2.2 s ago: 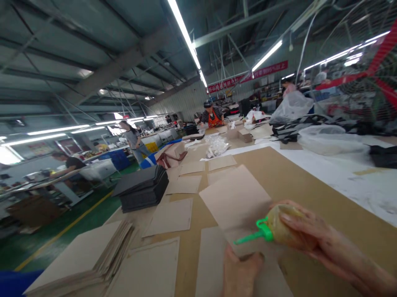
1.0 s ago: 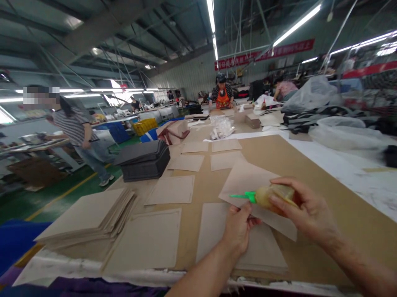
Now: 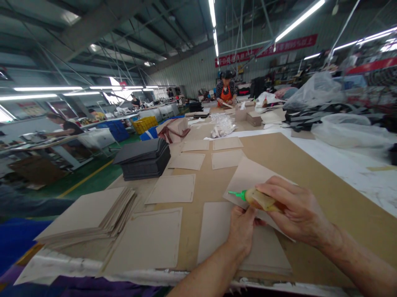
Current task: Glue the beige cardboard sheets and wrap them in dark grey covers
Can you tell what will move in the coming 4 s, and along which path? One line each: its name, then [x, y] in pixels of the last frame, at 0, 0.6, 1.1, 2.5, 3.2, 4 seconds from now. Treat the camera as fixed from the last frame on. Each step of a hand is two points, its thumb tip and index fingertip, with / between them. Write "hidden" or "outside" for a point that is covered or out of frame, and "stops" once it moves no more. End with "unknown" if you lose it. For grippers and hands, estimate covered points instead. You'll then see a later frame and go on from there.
glue bottle with green nozzle: [261, 199] [271, 182] [282, 166] [334, 183] [321, 171] [356, 204]
beige cardboard sheet: [259, 188] [263, 197] [264, 198] [259, 191] [259, 192] [254, 187]
left hand: [258, 202]/[260, 201] [260, 204]/[260, 201] [261, 204]/[259, 204] [258, 202]/[251, 199] [257, 204]/[248, 199] [252, 200]/[244, 199]
right hand: [262, 202]/[254, 194] [279, 185]/[270, 174] [285, 169]/[280, 158] [335, 181]/[329, 174] [319, 170]/[315, 163] [350, 202]/[344, 196]

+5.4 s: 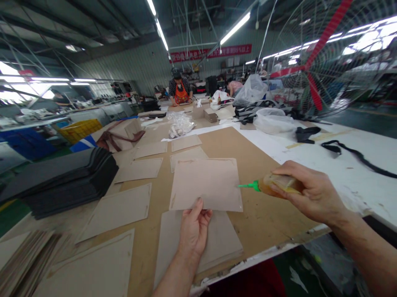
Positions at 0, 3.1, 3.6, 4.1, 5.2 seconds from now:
glue bottle with green nozzle: [278, 186] hidden hidden [297, 207] [283, 186]
beige cardboard sheet: [206, 185] [181, 186] stops
beige cardboard sheet: [197, 243] [200, 229] [198, 226] [224, 219] [236, 181]
left hand: [205, 199]/[200, 201] [169, 261]/[172, 213] [165, 229]/[165, 205] [190, 201]/[185, 201] [227, 196]/[222, 193]

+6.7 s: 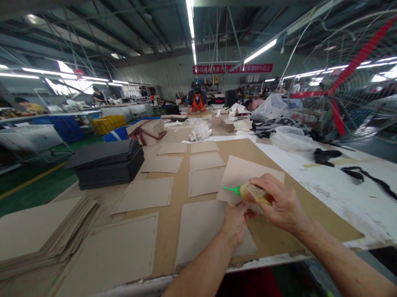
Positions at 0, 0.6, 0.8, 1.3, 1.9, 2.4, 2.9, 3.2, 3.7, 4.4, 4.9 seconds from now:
glue bottle with green nozzle: [254, 194] [248, 204] [252, 194] [257, 186] [265, 166] [265, 169] [274, 163] [279, 163] [295, 169] [310, 173] [313, 176]
left hand: [252, 200]/[250, 196] [249, 197]/[250, 198] [253, 199]/[252, 197] [254, 200]/[252, 194] [254, 199]/[251, 198] [254, 199]/[250, 196] [255, 199]/[251, 198] [255, 198]/[251, 198] [256, 199]/[249, 198] [252, 198]/[244, 198] [250, 198]/[242, 196]
right hand: [257, 194]/[249, 183] [252, 204]/[242, 195] [257, 196]/[248, 187] [261, 188]/[252, 181] [269, 167]/[261, 158] [268, 169]/[262, 161] [276, 164]/[269, 156] [283, 164]/[274, 158] [298, 169]/[291, 161] [309, 170]/[307, 167] [314, 178]/[309, 172]

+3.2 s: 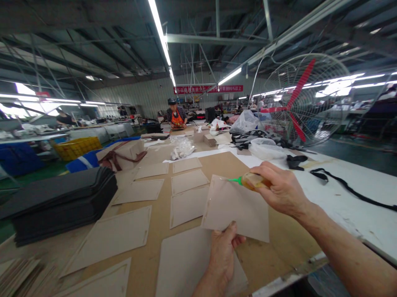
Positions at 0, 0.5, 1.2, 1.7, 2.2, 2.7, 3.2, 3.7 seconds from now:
glue bottle with green nozzle: [254, 181] [269, 185] [283, 186] [286, 190] [292, 211] [299, 221] [303, 230] [300, 214]
beige cardboard sheet: [236, 208] [235, 206] [232, 206] [230, 206] stops
left hand: [238, 221]/[235, 221] [239, 222]/[233, 220] [236, 221]/[229, 221] stops
right hand: [258, 182]/[249, 176] [272, 184]/[264, 178] [282, 183]/[279, 180] [287, 191]/[282, 186] [288, 206]/[284, 201] [301, 221]/[292, 214] [303, 226]/[293, 219] [303, 216]/[292, 208]

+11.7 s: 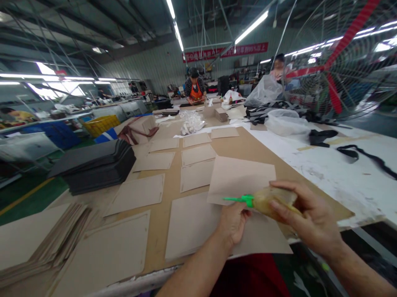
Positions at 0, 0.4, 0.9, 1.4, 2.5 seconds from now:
glue bottle with green nozzle: [272, 202] [246, 202] [249, 199] [250, 202] [266, 160]
beige cardboard sheet: [242, 181] [245, 181] [246, 182] [247, 182] [251, 191]
right hand: [272, 199]/[272, 186] [251, 205]/[240, 194] [252, 205]/[242, 197] [253, 202]/[244, 194] [272, 162]/[264, 153]

